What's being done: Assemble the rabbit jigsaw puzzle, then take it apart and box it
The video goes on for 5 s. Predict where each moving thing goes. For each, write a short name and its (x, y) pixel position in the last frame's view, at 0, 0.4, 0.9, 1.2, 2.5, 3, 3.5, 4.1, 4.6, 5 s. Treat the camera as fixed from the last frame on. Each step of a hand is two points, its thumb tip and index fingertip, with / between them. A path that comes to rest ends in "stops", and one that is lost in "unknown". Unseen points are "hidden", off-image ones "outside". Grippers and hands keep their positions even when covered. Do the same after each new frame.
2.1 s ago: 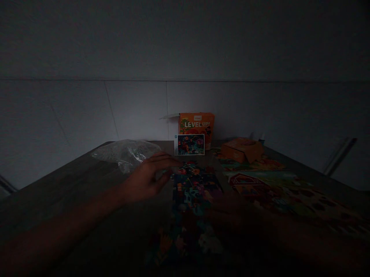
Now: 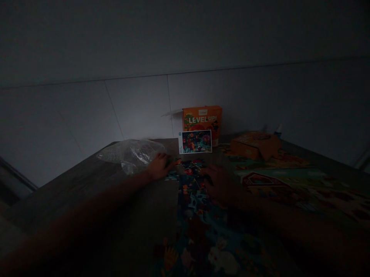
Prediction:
orange and teal puzzle piece: (177, 162) (176, 162) (183, 191) (172, 210) (166, 233) (167, 232) (165, 231) (166, 234) stops
left hand: (176, 165)/(174, 162) (177, 164)/(173, 162) (185, 189)/(186, 185) (173, 203)/(183, 211) (164, 227)/(166, 220) outside/(170, 250) (157, 251)/(173, 256) (158, 246)/(168, 254) (158, 242)/(170, 245) (159, 242)/(172, 240)
right hand: (207, 181)/(200, 176) (207, 182)/(200, 177) (202, 181)/(198, 177) (201, 182)/(198, 183) (201, 201)/(198, 203) (197, 257)/(178, 241) (199, 256)/(177, 238) (199, 251)/(181, 235) (199, 253)/(179, 237) (202, 219)/(193, 220)

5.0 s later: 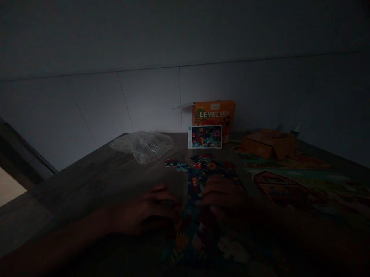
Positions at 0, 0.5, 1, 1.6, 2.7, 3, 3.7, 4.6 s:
dark red puzzle piece: (208, 219) (208, 219) (208, 219) (208, 219) (210, 228) (211, 227) (206, 206) (198, 198)
left hand: (170, 225)/(183, 225) (170, 220)/(189, 208) (169, 218)/(181, 188) unknown
right hand: (213, 208)/(204, 209) (209, 183)/(206, 185) (213, 216)/(202, 209) (207, 209)/(209, 205) (204, 208)/(207, 206) (204, 214)/(209, 209) (205, 201)/(203, 202) (210, 199)/(193, 186)

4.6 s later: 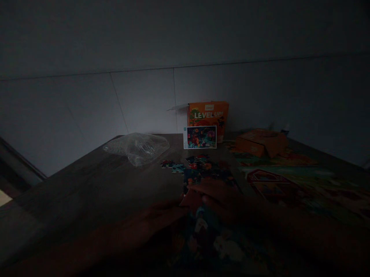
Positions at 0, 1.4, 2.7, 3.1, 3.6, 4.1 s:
left hand: (173, 246)/(195, 209) (170, 236)/(188, 203) (170, 234)/(191, 203) (172, 234)/(193, 203) (172, 235)/(193, 205) (170, 234)/(192, 209)
right hand: (205, 199)/(188, 187) (199, 194)/(192, 191) (200, 197)/(191, 194) (201, 198)/(192, 196) (201, 197)/(191, 190) (200, 196)/(191, 190)

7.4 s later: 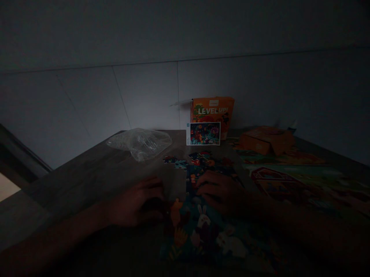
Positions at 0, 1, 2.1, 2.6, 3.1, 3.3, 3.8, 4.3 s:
dark red puzzle piece: (165, 209) (166, 211) hidden hidden hidden hidden (169, 225) (169, 225)
left hand: (162, 215)/(163, 209) (158, 222)/(164, 208) (169, 239)/(196, 220) (161, 253)/(191, 216) (160, 254)/(190, 215) (161, 254)/(190, 214) (170, 174)/(172, 160) (173, 161)/(168, 159)
right hand: (205, 194)/(199, 197) (202, 230)/(184, 209) (206, 178)/(202, 178) (204, 197)/(190, 188) (208, 195)/(191, 194) (209, 194)/(192, 193) (213, 197)/(193, 190) (215, 187)/(196, 183)

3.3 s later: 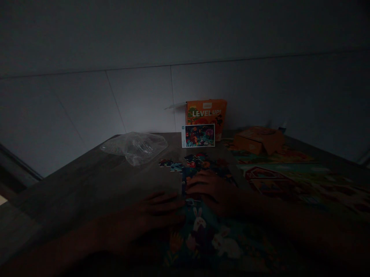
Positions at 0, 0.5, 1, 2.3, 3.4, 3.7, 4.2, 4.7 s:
navy puzzle piece with red and white details: (165, 163) (165, 163) (164, 161) (172, 170) (167, 195) (168, 196) (168, 196) (178, 195)
left hand: (156, 261)/(185, 217) (166, 177)/(167, 163) (169, 164)/(164, 163) (190, 177)/(187, 166) (175, 201)/(172, 197) (173, 202)/(169, 198) (170, 200)/(167, 196) (173, 192)/(170, 192)
right hand: (204, 196)/(187, 196) (209, 199)/(189, 193) (210, 189)/(192, 186) (203, 184)/(193, 178) (202, 185)/(190, 182) (202, 185)/(191, 183) (201, 186)/(191, 184) (199, 192)/(190, 193)

